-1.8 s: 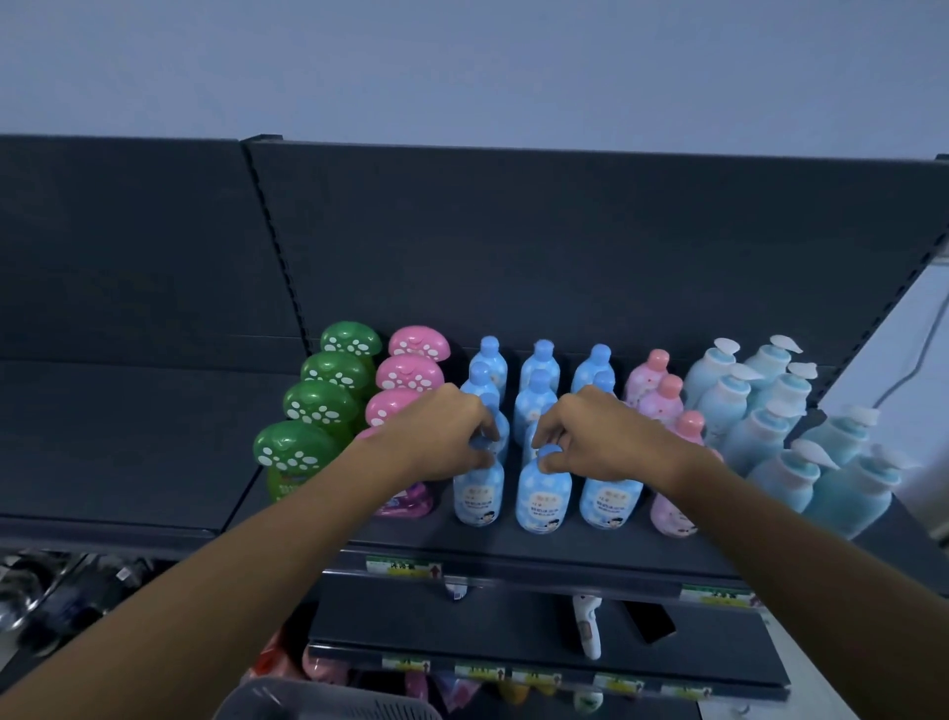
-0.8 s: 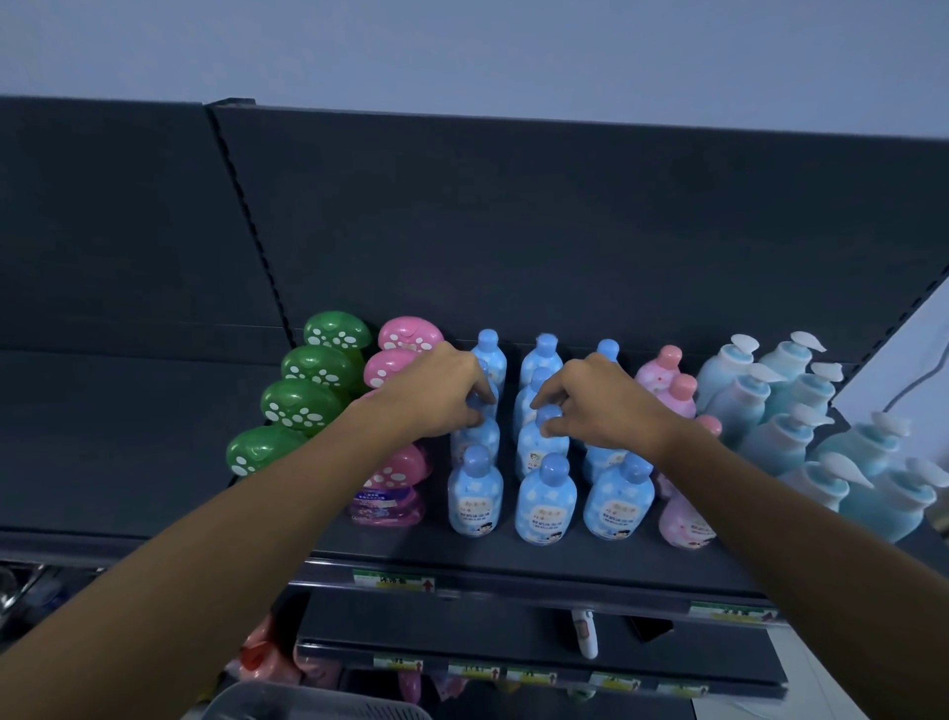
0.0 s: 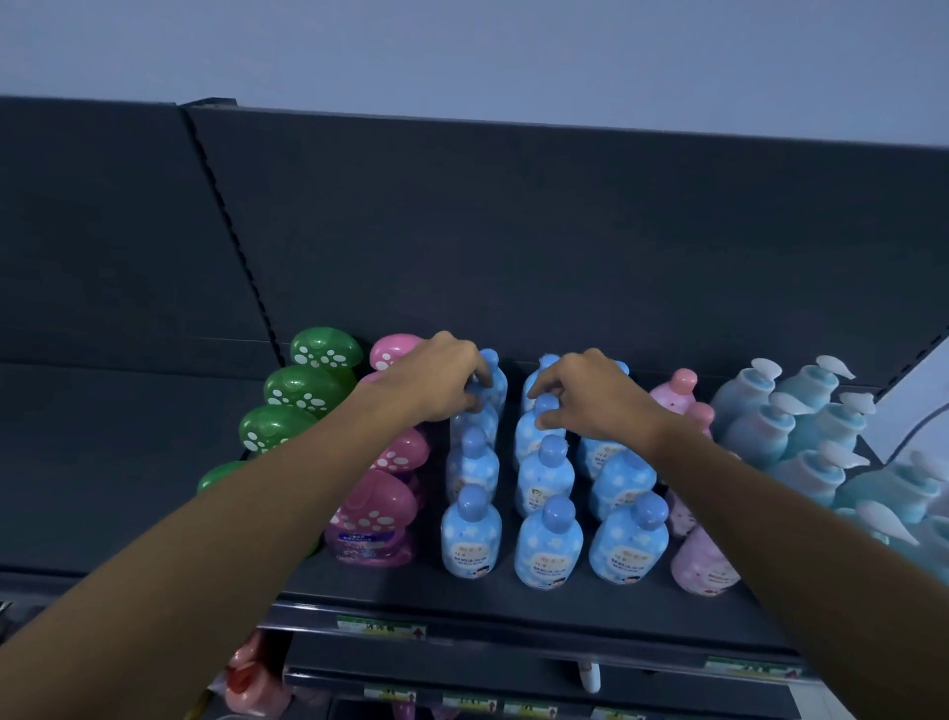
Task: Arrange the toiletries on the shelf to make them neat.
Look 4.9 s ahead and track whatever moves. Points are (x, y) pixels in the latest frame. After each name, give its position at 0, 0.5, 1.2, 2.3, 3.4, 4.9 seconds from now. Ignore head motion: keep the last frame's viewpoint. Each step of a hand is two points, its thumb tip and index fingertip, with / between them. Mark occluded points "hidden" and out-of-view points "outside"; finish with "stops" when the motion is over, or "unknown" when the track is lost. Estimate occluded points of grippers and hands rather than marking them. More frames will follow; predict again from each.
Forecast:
small blue bottle: (629, 540) (629, 540) (629, 540) (629, 540) (614, 539) (606, 546)
small pink bottle: (681, 514) (681, 514) (681, 514) (681, 514) (681, 514) (711, 490)
left hand: (479, 404)/(487, 379) (482, 402)/(488, 378) (492, 368)/(501, 337) (542, 386)/(551, 371) (658, 519)/(656, 486) (644, 457)/(649, 436)
right hand: (542, 420)/(532, 396) (546, 418)/(537, 392) (541, 380)/(543, 361) (631, 407)/(632, 387) (747, 538)/(727, 511) (734, 471)/(709, 453)

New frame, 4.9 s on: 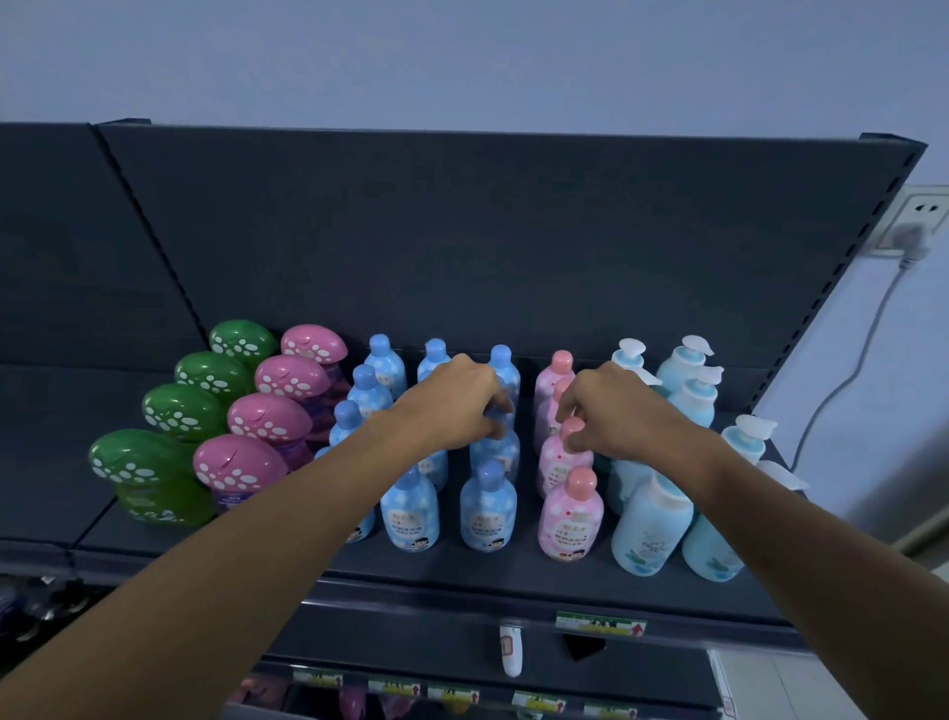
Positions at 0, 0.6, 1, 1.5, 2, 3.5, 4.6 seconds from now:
teal pump bottle: (715, 548) (715, 548) (715, 548) (715, 548) (715, 548) (730, 527) (727, 527)
left hand: (500, 425)/(511, 408) (504, 378)/(505, 374) (495, 393)/(505, 371) (497, 393)/(512, 367) (506, 349)/(510, 325) (684, 515)/(690, 444) (676, 501)/(679, 434)
right hand: (574, 435)/(559, 420) (555, 383)/(554, 371) (562, 398)/(555, 383) (560, 397)/(556, 381) (553, 356)/(556, 344) (763, 496)/(756, 461) (770, 519)/(753, 474)

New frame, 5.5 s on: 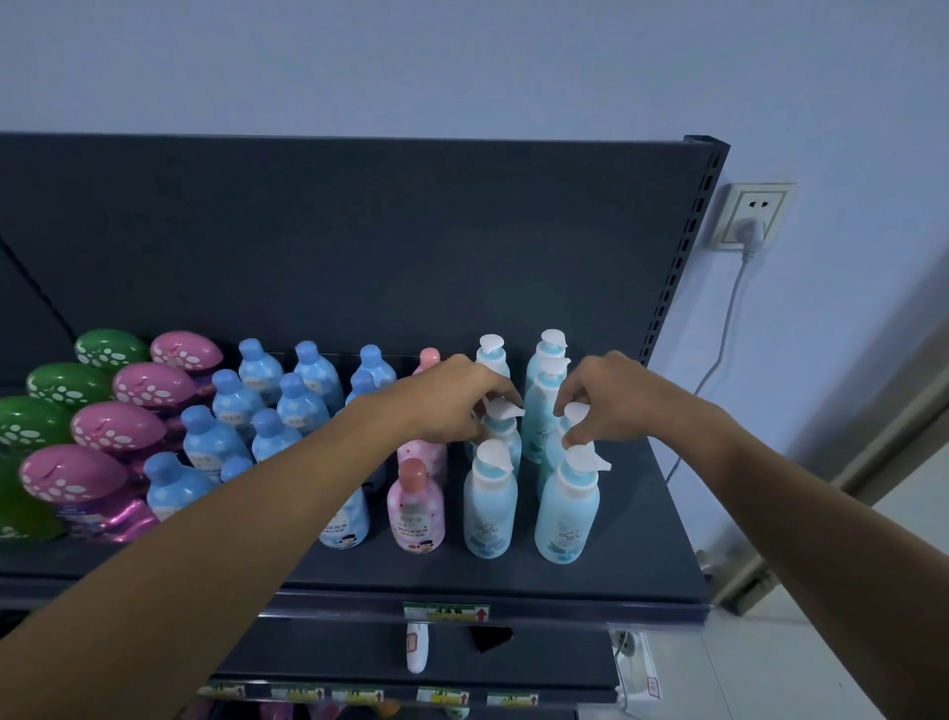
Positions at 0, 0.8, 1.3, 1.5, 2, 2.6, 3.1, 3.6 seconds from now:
left hand: (478, 430)/(520, 407) (460, 381)/(477, 361) (477, 395)/(501, 369) (483, 390)/(508, 368) (465, 364)/(472, 343) (487, 352)/(503, 335) (487, 350)/(507, 326) (409, 333)/(416, 317)
right hand: (562, 445)/(555, 415) (540, 374)/(551, 358) (546, 397)/(540, 366) (556, 396)/(547, 367) (549, 338)/(564, 329) (545, 361)/(550, 338) (551, 358)/(556, 338) (528, 338)/(541, 315)

